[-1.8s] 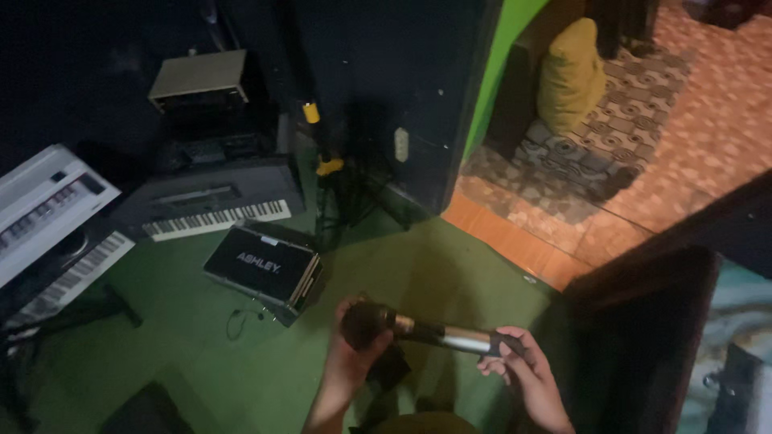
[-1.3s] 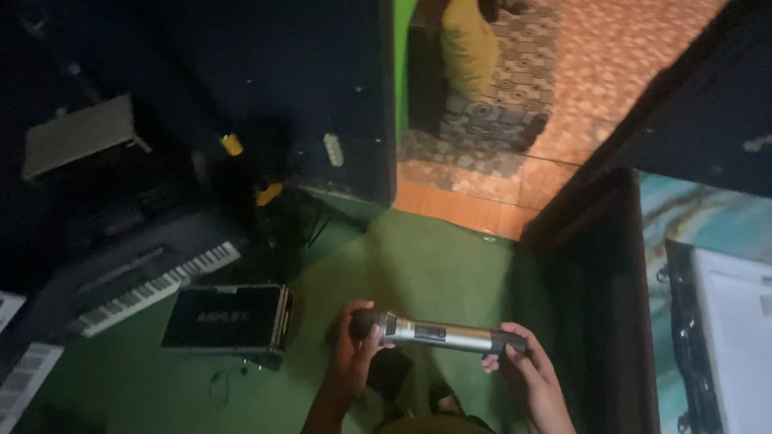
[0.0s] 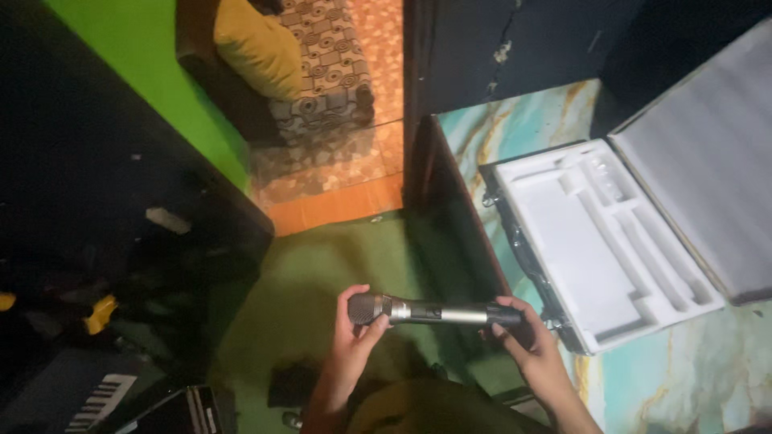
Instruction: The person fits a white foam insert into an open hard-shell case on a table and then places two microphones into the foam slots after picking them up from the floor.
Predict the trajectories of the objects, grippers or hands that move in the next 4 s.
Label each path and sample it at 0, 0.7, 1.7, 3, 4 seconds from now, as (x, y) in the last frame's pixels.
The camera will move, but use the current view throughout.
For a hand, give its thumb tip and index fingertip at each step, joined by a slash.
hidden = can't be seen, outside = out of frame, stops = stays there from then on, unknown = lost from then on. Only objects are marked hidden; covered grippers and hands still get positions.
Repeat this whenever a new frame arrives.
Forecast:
black and silver wireless microphone: (435, 313) (471, 246) (540, 229) (648, 253) (649, 255)
left hand: (383, 321)/(366, 289) (430, 238)/(422, 202) (508, 203)/(524, 178) (615, 229)/(634, 213) (618, 235)/(634, 214)
right hand: (495, 329)/(497, 302) (517, 283)/(532, 263) (559, 276)/(579, 269) (664, 296)/(687, 292) (665, 299)/(691, 289)

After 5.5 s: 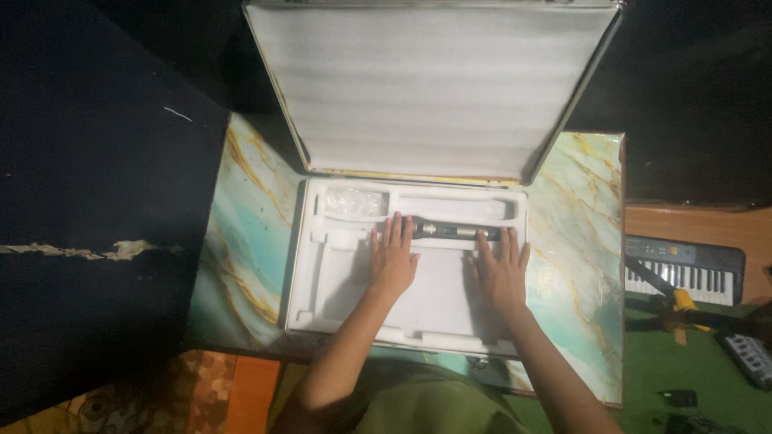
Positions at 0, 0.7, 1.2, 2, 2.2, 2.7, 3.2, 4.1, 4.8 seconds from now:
left hand: (419, 256)/(408, 217) (423, 263)/(415, 220) (423, 263)/(419, 221) (410, 235)/(412, 219) (412, 240)/(414, 223) (414, 290)/(411, 264) (400, 330)/(385, 351) (351, 340)/(338, 338) outside
right hand: (472, 262)/(482, 230) (465, 266)/(467, 229) (483, 261)/(486, 226) (490, 240)/(487, 229) (489, 243)/(487, 228) (517, 304)/(525, 278) (528, 327)/(546, 347) (469, 410)/(488, 376) outside

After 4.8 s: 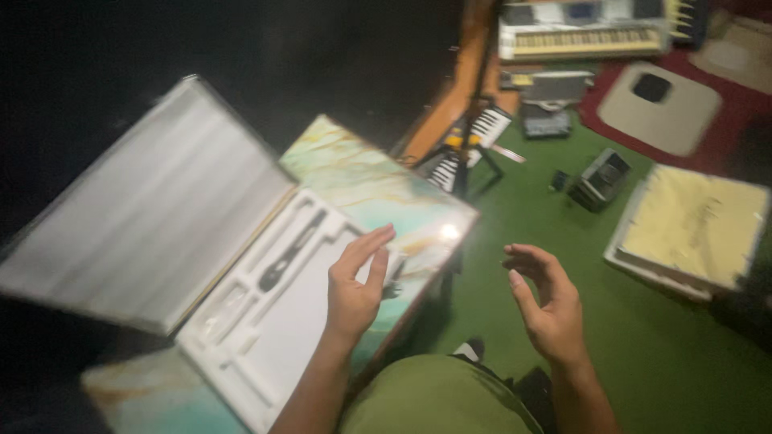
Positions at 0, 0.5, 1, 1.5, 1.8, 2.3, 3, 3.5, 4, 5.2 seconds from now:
left hand: (385, 251)/(391, 232) (585, 233)/(589, 202) (735, 258)/(762, 231) outside outside outside outside outside outside outside
right hand: (511, 278)/(515, 250) (706, 314)/(726, 291) outside outside outside outside outside outside outside outside

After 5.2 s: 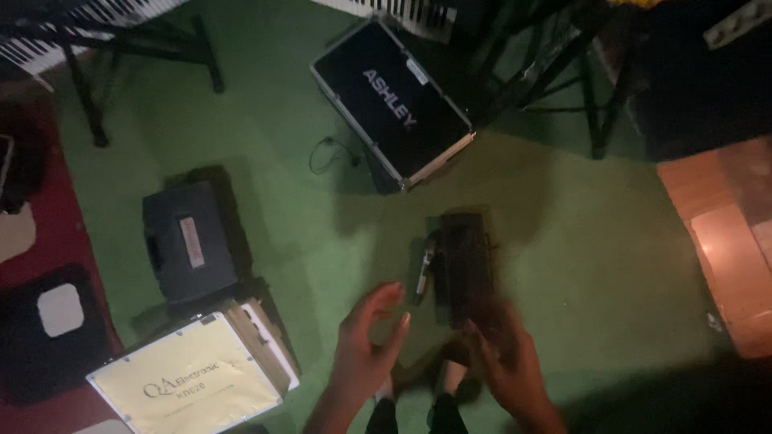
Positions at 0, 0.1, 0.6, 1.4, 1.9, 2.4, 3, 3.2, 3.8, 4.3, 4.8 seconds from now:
black and silver wireless microphone: (426, 268) (426, 268) (426, 268) (425, 268) (427, 266) (427, 268) (439, 300) (442, 401) outside outside outside
left hand: (406, 317)/(395, 282) (409, 311)/(399, 277) (412, 273)/(408, 262) (425, 282)/(422, 278) (427, 268)/(430, 265) (414, 270)/(427, 283) (437, 327)/(434, 305) (444, 386)/(445, 352) outside outside outside
right hand: (468, 326)/(472, 302) (463, 319)/(467, 297) (445, 284)/(447, 277) (429, 260)/(439, 254) (424, 266)/(432, 267) (431, 269)/(436, 266) (443, 289)/(458, 268) (457, 401)/(475, 351) outside outside outside

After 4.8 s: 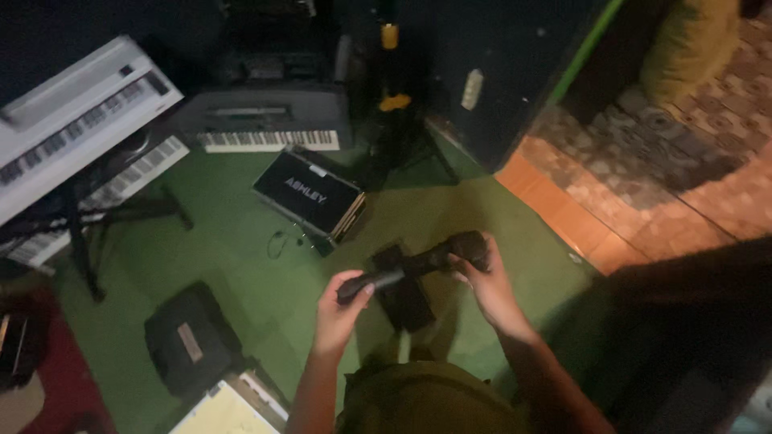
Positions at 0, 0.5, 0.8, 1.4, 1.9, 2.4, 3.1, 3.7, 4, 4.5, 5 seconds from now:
black and silver wireless microphone: (413, 268) (424, 280) (432, 304) (552, 379) outside outside outside outside outside outside outside
left hand: (369, 291)/(363, 277) (364, 269)/(367, 251) (373, 276)/(380, 252) (490, 320)/(503, 290) (617, 388)/(630, 355) (697, 380)/(710, 356) outside outside outside outside outside
right hand: (456, 259)/(464, 237) (471, 298)/(493, 278) (491, 337)/(499, 320) outside/(621, 422) outside outside outside outside outside outside outside

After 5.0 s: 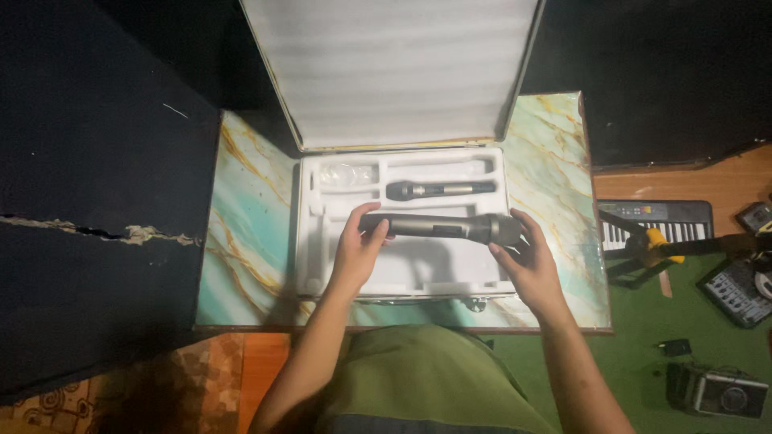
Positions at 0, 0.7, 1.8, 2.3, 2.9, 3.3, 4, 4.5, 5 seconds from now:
black and silver wireless microphone: (442, 227) (447, 174) (443, 166) stops
left hand: (386, 226)/(379, 208) (410, 182)/(400, 163) (413, 185)/(399, 166) (415, 199)/(399, 170) (424, 204)/(407, 175) (414, 205)/(406, 181) (383, 241)/(379, 206) (412, 257)/(431, 215) (549, 357)/(575, 345)
right hand: (492, 249)/(511, 213) (485, 189)/(490, 160) (473, 180)/(480, 156) (468, 193)/(483, 162) (462, 201)/(470, 176) (473, 207)/(478, 186) (505, 258)/(519, 233) (543, 340)/(548, 315) outside

